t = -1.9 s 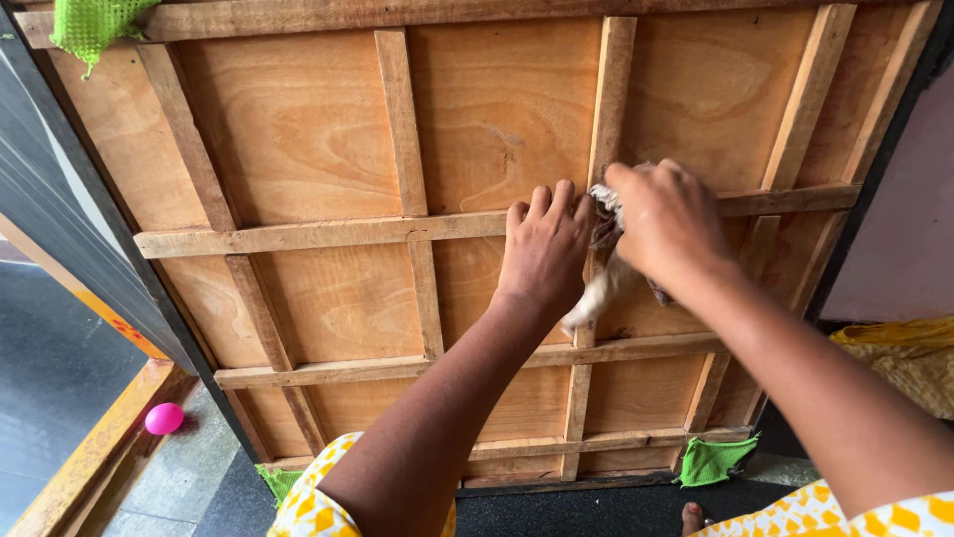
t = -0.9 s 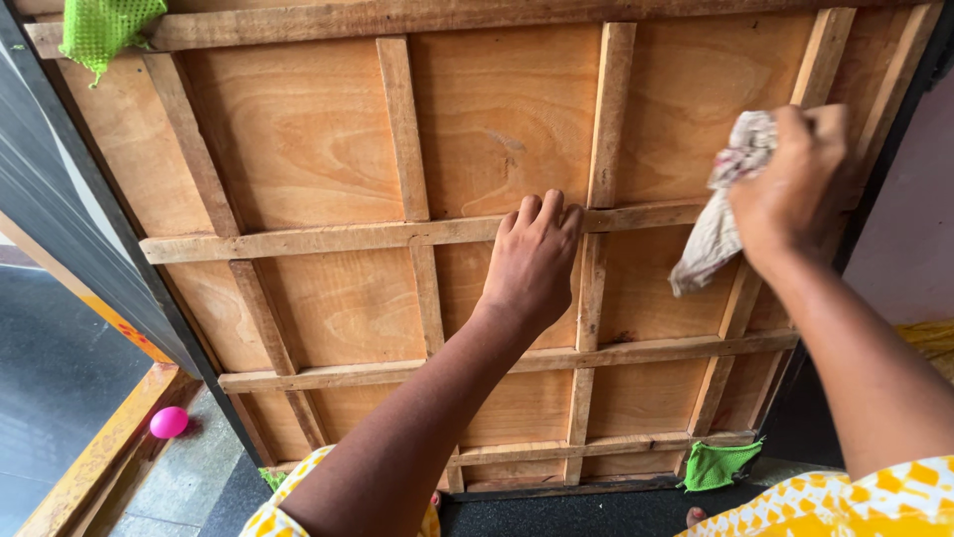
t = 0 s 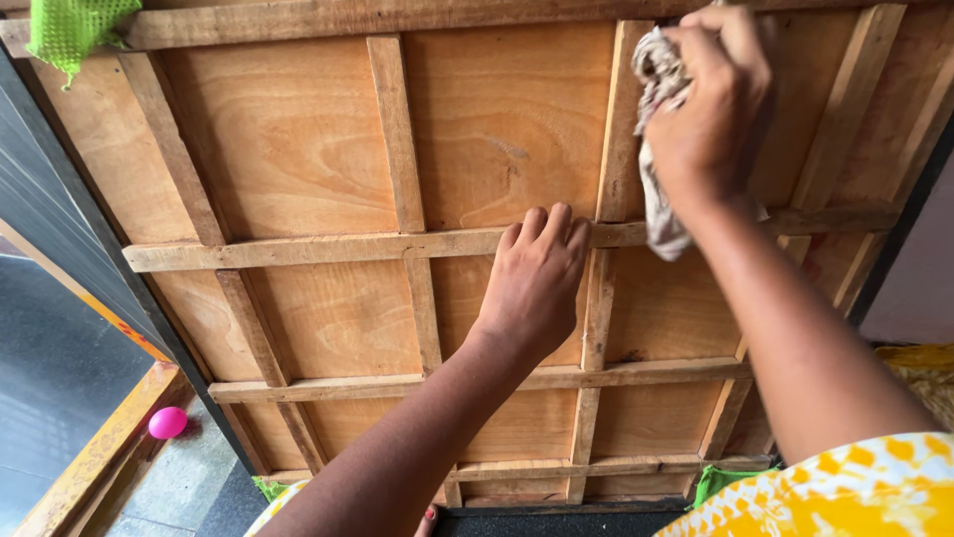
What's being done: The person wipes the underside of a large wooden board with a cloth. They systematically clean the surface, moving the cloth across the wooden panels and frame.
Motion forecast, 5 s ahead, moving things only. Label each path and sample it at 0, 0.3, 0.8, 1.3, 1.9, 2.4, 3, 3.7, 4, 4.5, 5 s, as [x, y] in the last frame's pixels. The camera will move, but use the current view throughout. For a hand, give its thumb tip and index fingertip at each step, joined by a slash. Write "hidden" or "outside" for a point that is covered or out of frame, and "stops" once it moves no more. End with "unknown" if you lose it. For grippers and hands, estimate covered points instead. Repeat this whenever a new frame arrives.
beige patterned cleaning cloth: [659, 127] [725, 121] [743, 198] [606, 282] [577, 286] [571, 293] [509, 289] [536, 206] [471, 201] [412, 169] [286, 234]
left hand: [550, 277]/[572, 229] [548, 278]/[565, 228] [509, 273]/[516, 217] [509, 275]/[505, 229] [521, 260]/[522, 219] [529, 261]/[524, 221] [492, 236]/[494, 206] [530, 246]/[537, 205] [470, 204]/[491, 186] [405, 195]/[410, 154] [251, 187]/[224, 150]
right hand: [682, 64]/[669, 47] [782, 66]/[766, 35] [781, 194]/[806, 165] [638, 264]/[637, 220] [595, 257]/[584, 210] [594, 234]/[581, 202] [538, 240]/[528, 216] [644, 206]/[653, 141] [634, 207]/[649, 139] [636, 208]/[657, 142] [633, 210]/[659, 135]

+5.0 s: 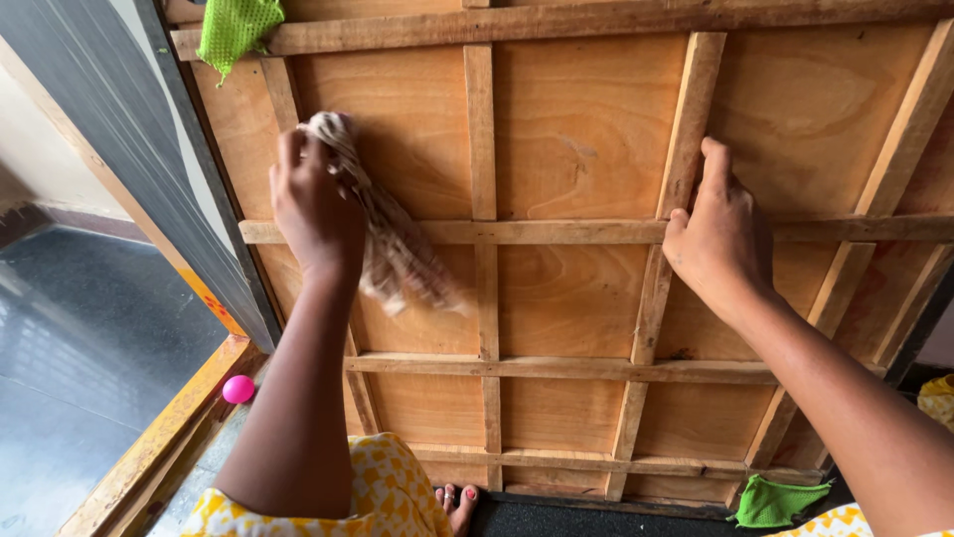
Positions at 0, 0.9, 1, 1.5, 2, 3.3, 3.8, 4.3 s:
beige patterned cleaning cloth: [373, 216] [440, 189] [457, 195] [437, 90] [362, 130] [350, 98] [345, 148] [372, 204]
left hand: [349, 175]/[333, 143] [425, 195]/[429, 186] [435, 201]/[449, 188] [440, 123]/[448, 101] [390, 96]/[401, 76] [368, 130]/[344, 87] [337, 134]/[343, 113] [370, 189]/[374, 178]
right hand: [679, 212]/[708, 145] [680, 216]/[714, 145] [674, 215]/[716, 142] [644, 234]/[726, 147] [649, 233]/[725, 142] [649, 220]/[723, 139] stops

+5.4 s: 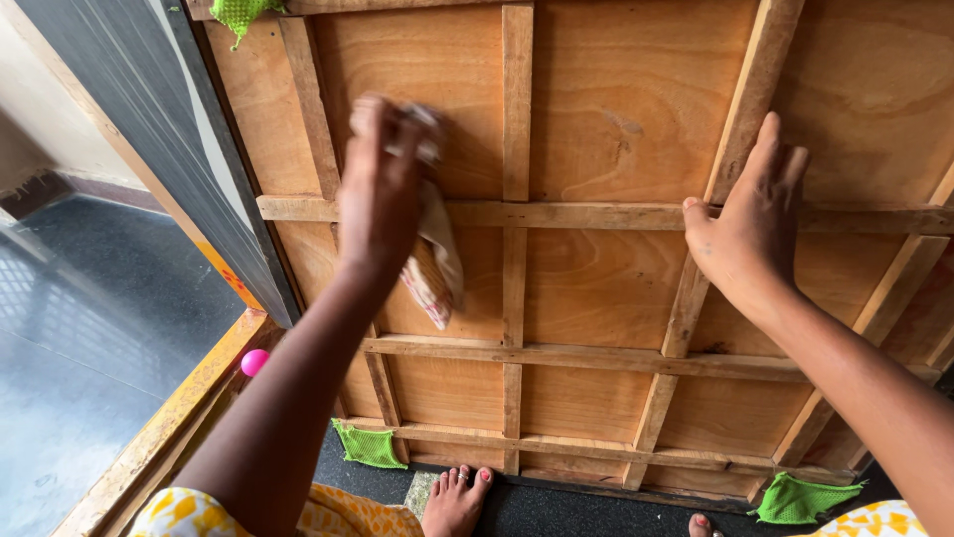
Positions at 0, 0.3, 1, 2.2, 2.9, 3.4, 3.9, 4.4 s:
beige patterned cleaning cloth: [425, 194] [416, 150] [474, 87] [432, 185] [442, 216] [469, 181] [412, 207] [444, 212]
left hand: [415, 170]/[419, 126] [411, 139]/[408, 102] [457, 77]/[466, 53] [418, 111]/[414, 108] [442, 160]/[436, 145] [464, 200]/[474, 183] [402, 170]/[393, 149] [436, 179]/[433, 153]

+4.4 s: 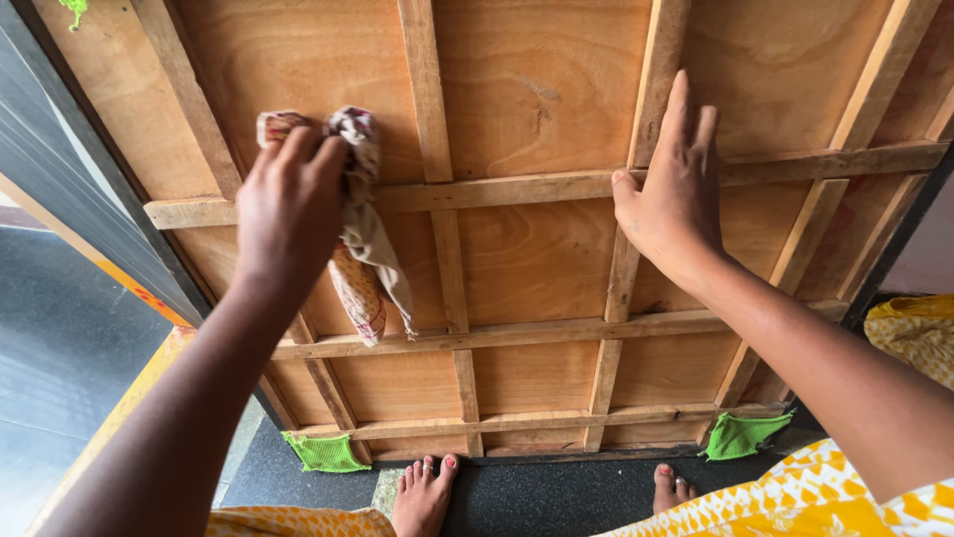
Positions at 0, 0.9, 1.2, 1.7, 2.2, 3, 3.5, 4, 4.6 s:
beige patterned cleaning cloth: [358, 209] [485, 195] [505, 226] [579, 226] [583, 204] [537, 167] [550, 144] [567, 114] [510, 129]
left hand: [343, 174]/[335, 146] [482, 197]/[492, 189] [502, 169]/[512, 145] [566, 154]/[585, 135] [499, 95]/[497, 14] [448, 108]/[432, 22] [447, 107]/[435, 28] [454, 115]/[379, 22] [436, 106]/[383, 21]
right hand: [620, 175]/[690, 71] [615, 170]/[704, 73] [616, 173]/[698, 73] [620, 185]/[640, 82] [624, 142]/[603, 123] [557, 108]/[535, 99] [561, 87]/[545, 82] [617, 22]/[589, 9] [514, 11]/[494, 14]

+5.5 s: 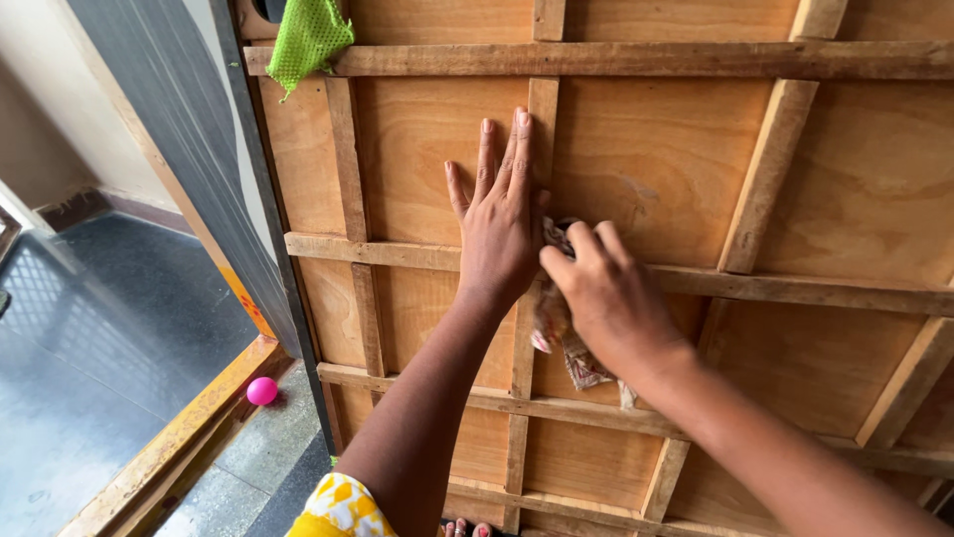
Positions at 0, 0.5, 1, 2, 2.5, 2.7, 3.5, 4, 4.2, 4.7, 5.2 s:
beige patterned cleaning cloth: [559, 306] [605, 317] [653, 328] [579, 255] [618, 213] [567, 198] [640, 220] [566, 182] [637, 270] [591, 194] [579, 175]
left hand: [540, 190]/[521, 114] [546, 205]/[513, 121] [540, 201]/[510, 122] [542, 201]/[513, 126] [541, 192]/[516, 126] [529, 188]/[513, 125] [529, 187]/[511, 127] [522, 184]/[515, 127] [523, 187]/[518, 123] [517, 178]/[509, 122] [515, 180]/[509, 122]
right hand: [579, 262]/[563, 255] [621, 279]/[600, 266] [689, 262]/[668, 264] [580, 227]/[581, 238] [640, 167]/[620, 165] [583, 160]/[565, 162] [672, 141]/[637, 120] [567, 181]/[553, 170] [556, 246]/[543, 233] [595, 137]/[592, 127] [606, 137]/[585, 114]

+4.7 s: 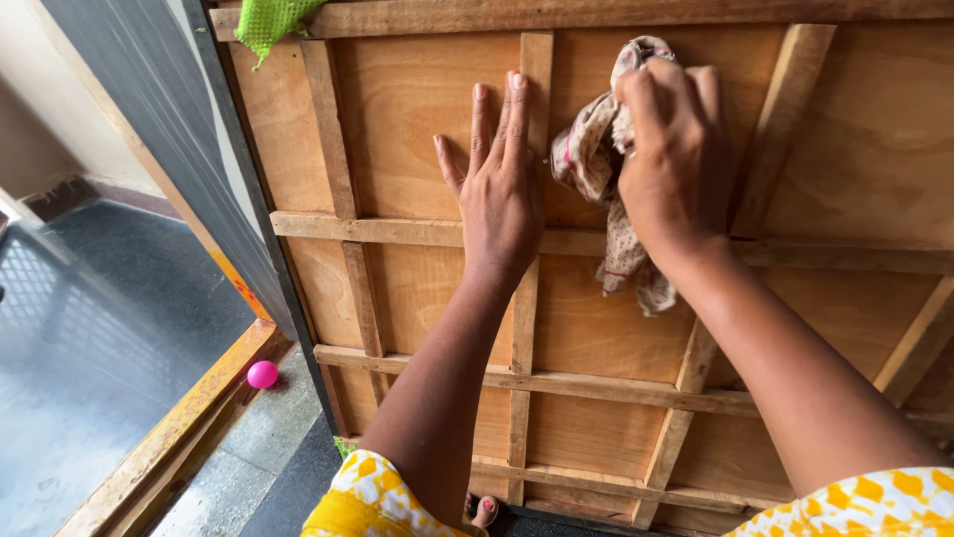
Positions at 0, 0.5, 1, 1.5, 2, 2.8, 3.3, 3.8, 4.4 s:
beige patterned cleaning cloth: [608, 157] [596, 136] [684, 171] [643, 235] [615, 268] [642, 233] [578, 186] [554, 129] [565, 148]
left hand: [529, 142]/[520, 80] [527, 144]/[520, 80] [526, 149]/[522, 77] [523, 151]/[523, 79] [538, 160]/[513, 76] [524, 151]/[525, 81] [525, 148]/[517, 84] stops
right hand: [613, 94]/[609, 82] [625, 93]/[602, 68] [747, 82]/[728, 68] [698, 198]/[680, 171] [648, 223]/[648, 206] [681, 167]/[684, 142] [591, 166]/[587, 173] [578, 121]/[557, 99] [566, 157]/[557, 136]

